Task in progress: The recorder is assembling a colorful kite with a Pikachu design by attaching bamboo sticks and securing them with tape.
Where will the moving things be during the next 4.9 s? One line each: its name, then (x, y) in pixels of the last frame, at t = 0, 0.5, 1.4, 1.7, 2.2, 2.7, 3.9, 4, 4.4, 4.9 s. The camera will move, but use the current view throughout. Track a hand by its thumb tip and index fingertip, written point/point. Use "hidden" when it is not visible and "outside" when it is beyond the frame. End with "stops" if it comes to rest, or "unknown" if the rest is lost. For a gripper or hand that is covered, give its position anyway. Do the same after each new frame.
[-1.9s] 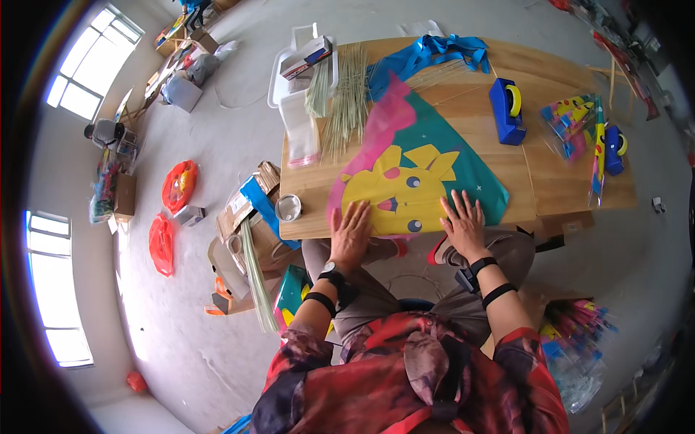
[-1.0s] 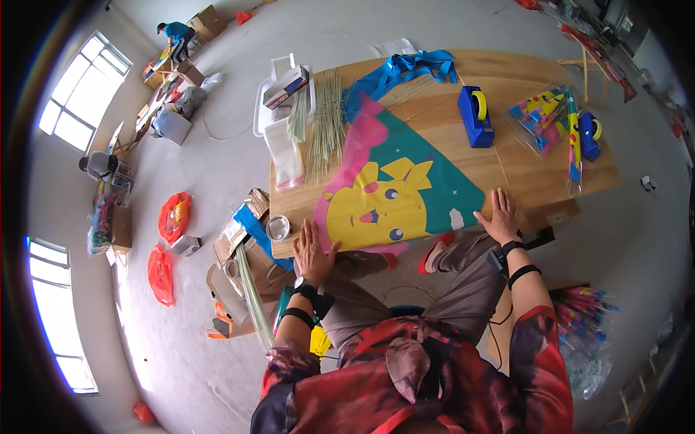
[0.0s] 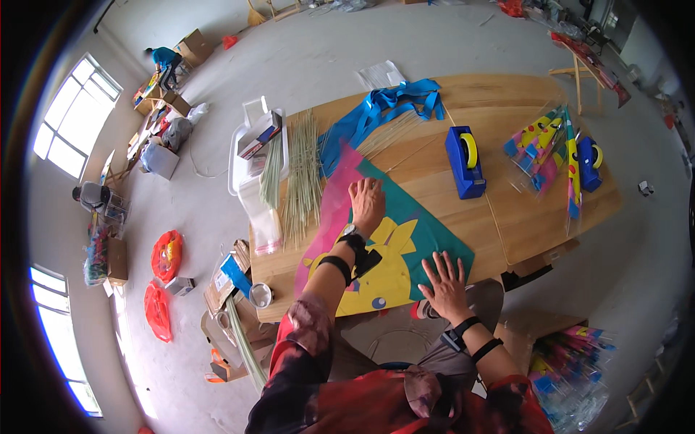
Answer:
thin bamboo stick: hidden hidden (430, 234) (431, 256) (437, 261) (435, 261) (432, 260) (432, 260) (430, 261) (406, 269)
left hand: (383, 194)/(381, 181) (385, 166)/(384, 160) (383, 267)/(390, 257) (392, 275)/(392, 272) (400, 271)/(389, 271) (402, 270)/(391, 270) (399, 269)/(398, 265) (399, 270)/(398, 266) (397, 270)/(394, 268) (335, 285)/(334, 278)

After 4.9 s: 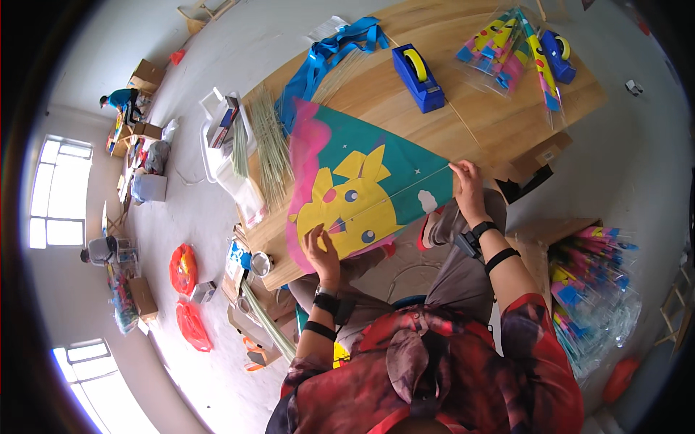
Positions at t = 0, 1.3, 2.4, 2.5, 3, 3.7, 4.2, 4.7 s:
thin bamboo stick: (389, 197) (366, 209) (369, 205) stops
left hand: (325, 233)/(322, 226) (329, 251)/(318, 236) (327, 252)/(314, 238) (326, 252)/(314, 238) (324, 242)/(319, 232) (339, 228)/(333, 227) stops

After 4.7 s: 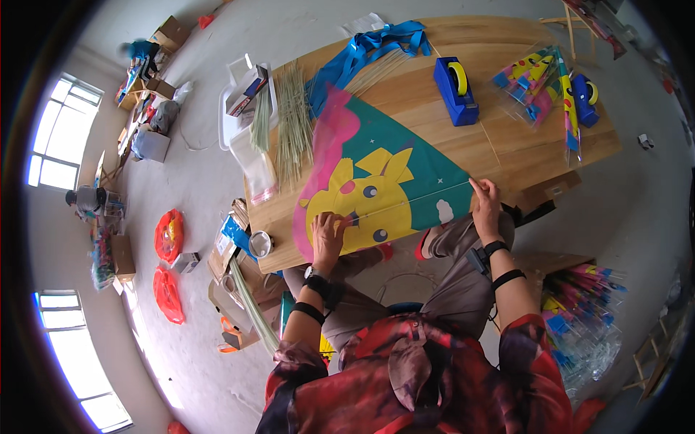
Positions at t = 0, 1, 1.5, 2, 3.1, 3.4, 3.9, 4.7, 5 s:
long strip of clear tape: hidden hidden hidden hidden hidden (469, 111) (470, 114) (488, 187) (482, 195)
left hand: (348, 224)/(344, 221) (336, 246)/(329, 230) (335, 245)/(329, 230) (335, 244)/(321, 229) (434, 175)/(432, 164) (457, 133)/(461, 135) (452, 117)/(458, 119) (462, 115)/(461, 121) (456, 124)/(454, 128)
right hand: (479, 201)/(471, 178) (480, 200)/(472, 177) (480, 201)/(473, 176) (480, 197)/(476, 174) (481, 113)/(484, 111) (469, 103)/(474, 107) (480, 116)/(479, 124) (503, 278)/(503, 279) (501, 281)/(501, 280)

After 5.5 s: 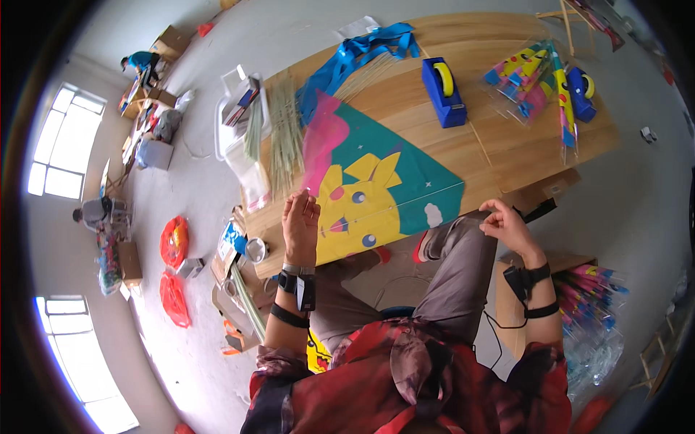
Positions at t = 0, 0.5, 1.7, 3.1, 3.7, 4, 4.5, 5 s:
long strip of clear tape: (393, 200) (377, 228) (395, 212) stops
left hand: (303, 194)/(303, 194) (299, 240)/(300, 237) (319, 237)/(319, 235) (323, 235)/(313, 235) stops
right hand: (482, 228)/(484, 217) (467, 213)/(468, 209) (476, 187)/(477, 187) (473, 183)/(481, 174) stops

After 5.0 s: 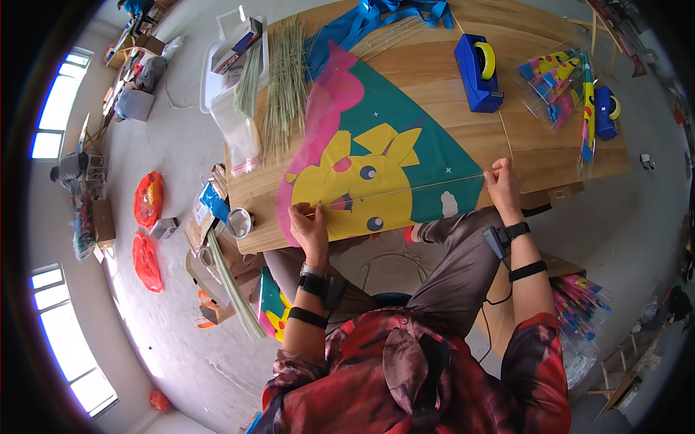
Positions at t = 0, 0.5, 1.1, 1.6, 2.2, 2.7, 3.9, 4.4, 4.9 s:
left hand: (320, 206)/(306, 206) (321, 205)/(306, 205) (345, 213)/(330, 190) (363, 227)/(349, 194) (363, 225)/(349, 193) (361, 226)/(348, 194) (307, 222)/(302, 208) (297, 214)/(291, 203) (299, 215)/(291, 204)
right hand: (486, 172)/(497, 165) (488, 171)/(496, 164) (487, 170)/(496, 164) (486, 170)/(496, 164) (479, 171)/(487, 161) (399, 215)/(405, 182) (494, 172)/(502, 152) (503, 100)/(504, 96) (496, 90)/(494, 93)

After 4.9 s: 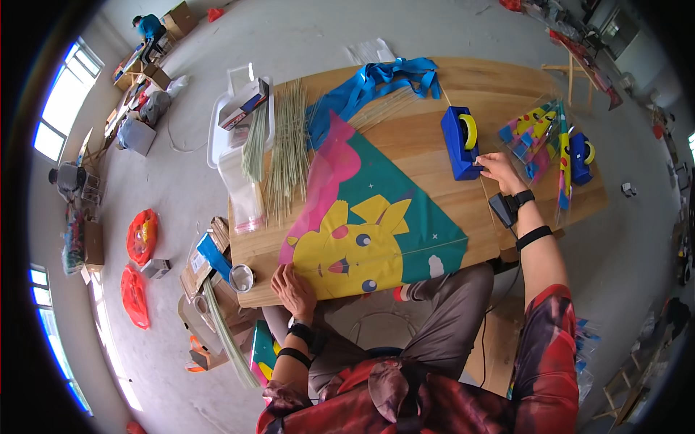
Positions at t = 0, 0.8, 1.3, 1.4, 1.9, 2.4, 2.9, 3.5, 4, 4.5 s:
short strip of clear tape: (476, 162) (479, 163) (481, 167) (480, 168) (451, 184) (350, 281) (342, 301) (323, 274) stops
right hand: (479, 157)/(477, 159) (481, 165)/(481, 160) (481, 170)/(477, 169) (478, 171)/(475, 173) (451, 189)/(450, 193) (361, 286)/(359, 286) (351, 298)/(350, 297) (345, 281)/(343, 277) (342, 290)/(337, 284) (339, 288)/(334, 280)

